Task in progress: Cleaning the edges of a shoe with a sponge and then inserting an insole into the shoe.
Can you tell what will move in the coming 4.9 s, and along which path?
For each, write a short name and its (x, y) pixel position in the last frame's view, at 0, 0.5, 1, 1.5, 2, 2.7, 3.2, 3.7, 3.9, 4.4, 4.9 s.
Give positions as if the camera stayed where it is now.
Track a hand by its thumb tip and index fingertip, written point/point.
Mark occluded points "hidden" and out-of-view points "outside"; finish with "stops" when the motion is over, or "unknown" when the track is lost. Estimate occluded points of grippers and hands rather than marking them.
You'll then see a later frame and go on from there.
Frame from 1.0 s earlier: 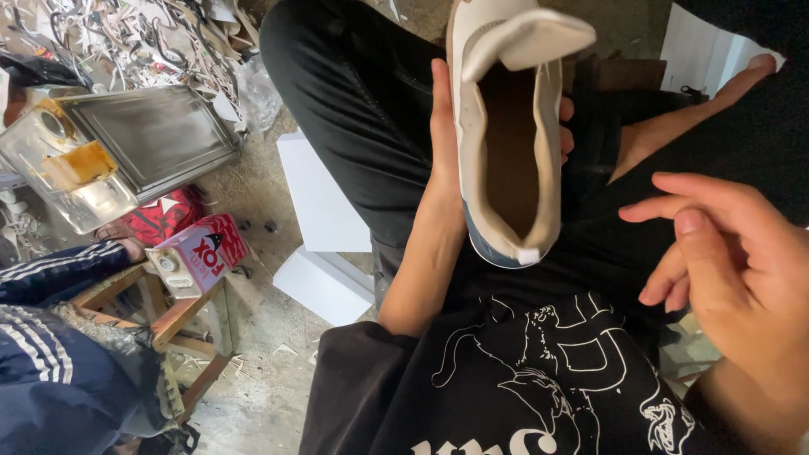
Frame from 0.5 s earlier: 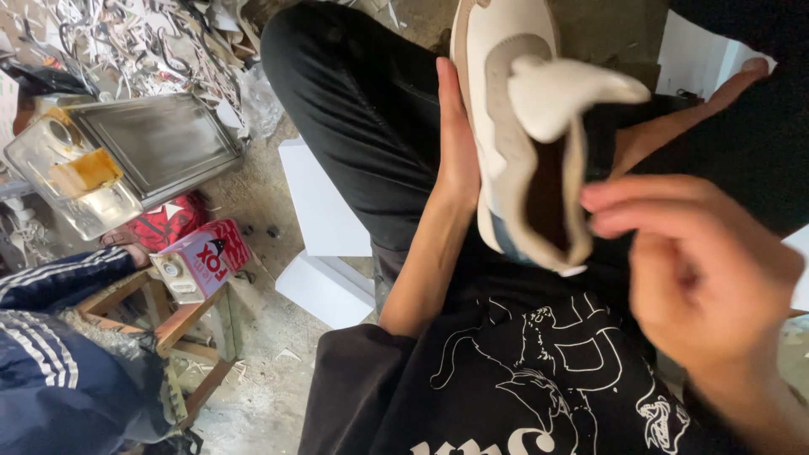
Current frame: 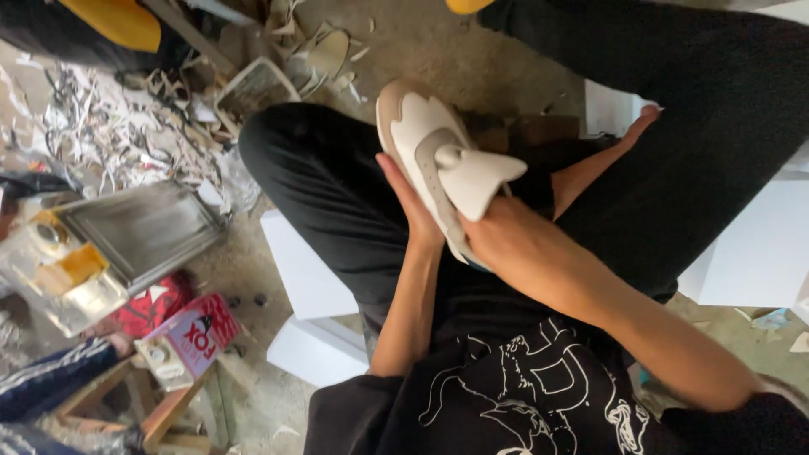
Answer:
white, beige and navy sneaker: (442, 171) (449, 175) (562, 133) outside outside outside stops
tan and cream insole: hidden hidden hidden hidden hidden outside outside (519, 156) (517, 176) (566, 190) (557, 163)
left hand: (383, 136)/(417, 108) (405, 111)/(421, 99) (486, 71)/(551, 27) (519, 102)/(520, 93) (491, 123)/(495, 117) (493, 118)/(497, 114) (513, 122)/(514, 115) (475, 152)/(507, 118) (479, 165)/(510, 104) (571, 201)/(552, 83) (583, 156)/(560, 81)
right hand: (472, 231)/(474, 236) (478, 224)/(468, 222) (540, 238)/(644, 141) (603, 48)/outside outside outside outside (542, 201)/(514, 193) (536, 213)/(503, 201) (535, 245)/(543, 164) (529, 233)/(554, 152)

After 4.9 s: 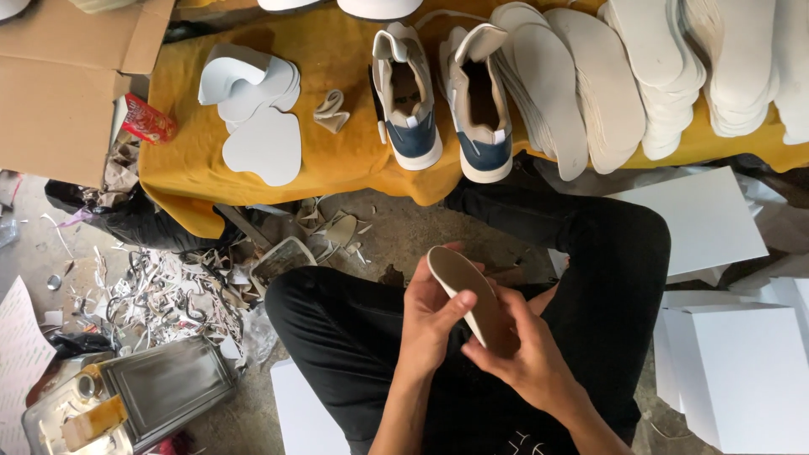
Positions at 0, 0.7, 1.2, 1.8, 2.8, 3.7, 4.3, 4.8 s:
white, beige and navy sneaker: (406, 96) (406, 96) (406, 96) (406, 96) (408, 91) (392, 94) (406, 97) (436, 246)
tan and cream insole: (473, 298) (612, 229) (608, 227) (599, 228) (591, 235) (554, 243) (554, 243) (476, 277)
left hand: (473, 292)/(462, 249) (546, 276)/(542, 259) (547, 267)/(542, 255) (396, 161)/(420, 160) (397, 141)/(395, 149) (372, 101)/(376, 117) (385, 109)/(401, 107) (399, 278)/(416, 229)
right hand: (467, 351)/(480, 292) (609, 235)/(602, 208) (604, 235)/(596, 208) (591, 235)/(587, 206) (578, 244)/(584, 208) (533, 253)/(554, 227) (531, 254)/(554, 231) (439, 297)/(476, 247)

